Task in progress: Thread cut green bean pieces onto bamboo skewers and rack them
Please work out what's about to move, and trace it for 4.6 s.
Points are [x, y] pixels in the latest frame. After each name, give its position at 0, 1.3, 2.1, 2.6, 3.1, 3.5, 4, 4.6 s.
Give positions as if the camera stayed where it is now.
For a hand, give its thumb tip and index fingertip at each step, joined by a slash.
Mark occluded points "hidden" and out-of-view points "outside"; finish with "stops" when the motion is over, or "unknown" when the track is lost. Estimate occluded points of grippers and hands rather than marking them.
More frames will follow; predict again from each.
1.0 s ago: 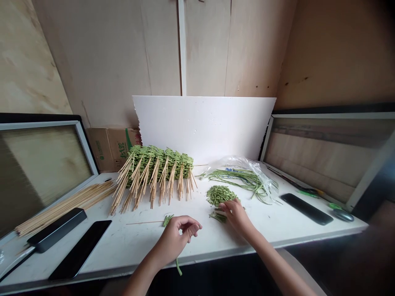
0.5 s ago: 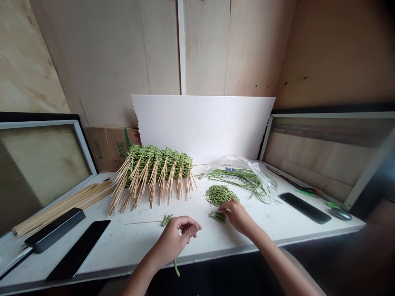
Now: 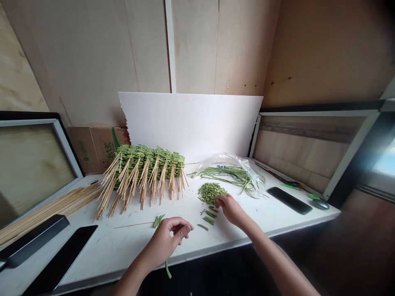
long green bean: [167, 266] [178, 226] [172, 227] [177, 221] [183, 219] [177, 230] [172, 222] [179, 220]
left hand: [192, 225]/[193, 232] [190, 222]/[191, 222] [187, 218]/[188, 224] [185, 217]/[189, 211] [187, 221]/[190, 217] [189, 223]/[192, 224] [185, 215]/[188, 222] [190, 221]/[189, 218]
right hand: [221, 201]/[213, 199] [196, 222]/[197, 220] [202, 206]/[204, 209] [205, 202]/[206, 211] [197, 214]/[195, 215] [194, 219]/[194, 224] [201, 208]/[200, 210] [203, 207]/[205, 212]

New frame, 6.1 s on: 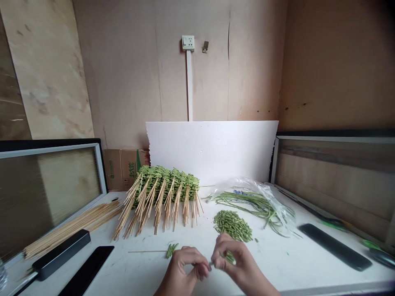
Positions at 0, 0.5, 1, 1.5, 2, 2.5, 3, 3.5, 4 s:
bamboo skewer with green bean pieces: [160, 252] [160, 252] [160, 252] [160, 252] [160, 252] [160, 252] [161, 250] [174, 231] [195, 234]
long green bean: [201, 266] [192, 255] [197, 257] [203, 262] [194, 254] [200, 255] [211, 237] [222, 226] [224, 227]
left hand: [206, 263]/[210, 274] [201, 254]/[203, 245] [203, 260]/[206, 246] [202, 259]/[206, 264] [200, 246]/[201, 256] [201, 246]/[201, 248] [154, 249]/[156, 244] [163, 233]/[165, 237] [182, 239]/[183, 239]
right hand: [214, 258]/[215, 263] [224, 247]/[224, 250] [209, 253]/[209, 257] [209, 255]/[208, 264] [215, 244]/[214, 246] [206, 254]/[204, 251] [213, 240]/[211, 242] [224, 229]/[219, 231] [233, 224]/[229, 222]

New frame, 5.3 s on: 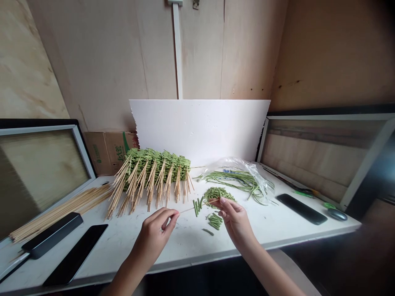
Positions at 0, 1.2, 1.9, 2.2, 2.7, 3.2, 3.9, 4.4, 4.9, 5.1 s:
bamboo skewer with green bean pieces: [187, 210] [190, 212] [192, 215] [194, 216] [193, 216] [195, 219] [187, 209] [184, 207] [181, 208] [181, 207]
cut green bean piece: hidden hidden hidden hidden hidden hidden hidden [209, 212] [210, 204] [210, 201]
left hand: [176, 216]/[179, 216] [179, 219]/[182, 218] [180, 222]/[185, 222] [183, 226]/[188, 223] [179, 224]/[184, 225] [180, 224]/[186, 227] [175, 217]/[179, 218] [172, 214]/[176, 216] [169, 213]/[174, 215] [168, 212]/[173, 214]
right hand: [221, 198]/[216, 200] [223, 197]/[219, 198] [224, 199]/[222, 202] [225, 198]/[223, 201] [223, 202]/[221, 207] [213, 210]/[215, 218] [217, 202]/[211, 203] [211, 212]/[206, 213] unknown

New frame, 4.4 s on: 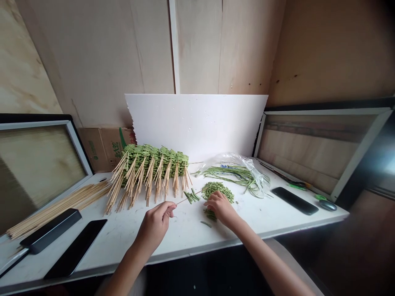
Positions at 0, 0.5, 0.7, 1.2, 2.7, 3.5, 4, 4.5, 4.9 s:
cut green bean piece: [207, 206] [208, 198] [208, 195] [207, 194] [206, 197] hidden hidden hidden hidden
cut green bean piece: hidden hidden hidden hidden hidden hidden [215, 209] [214, 194] [213, 194]
left hand: [171, 208]/[175, 210] [168, 207]/[172, 209] [167, 207]/[172, 208] [171, 209]/[177, 212] [169, 213]/[178, 214] [173, 209]/[177, 213] [174, 211]/[178, 215] stops

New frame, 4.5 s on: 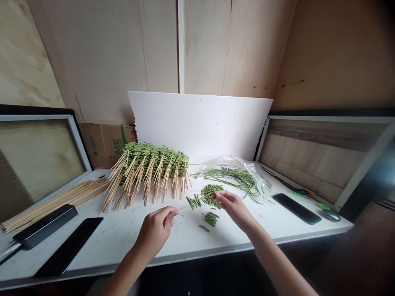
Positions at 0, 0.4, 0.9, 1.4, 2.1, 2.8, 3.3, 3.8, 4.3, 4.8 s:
cut green bean piece: [215, 197] [213, 197] [212, 197] [211, 198] [209, 199] [204, 200] hidden hidden hidden hidden
right hand: [218, 195]/[214, 196] [219, 193]/[214, 194] [218, 194]/[213, 195] [217, 197]/[213, 197] [215, 199]/[212, 200] [207, 201]/[205, 204] [220, 195]/[220, 194] [219, 194]/[216, 193] [219, 195]/[215, 195] [217, 198]/[216, 196]

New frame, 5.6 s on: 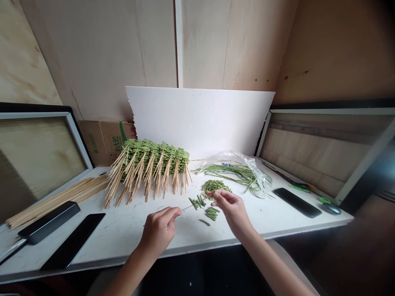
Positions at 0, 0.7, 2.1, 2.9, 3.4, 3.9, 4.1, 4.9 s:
cut green bean piece: hidden hidden [214, 199] [213, 193] [214, 194] [213, 195] [213, 195] [225, 187]
right hand: [215, 194]/[211, 194] [217, 192]/[214, 191] [212, 199]/[213, 198] [219, 189]/[214, 191] [218, 191]/[214, 192] [217, 192]/[213, 193] [216, 192]/[212, 193] [225, 185]/[222, 187]

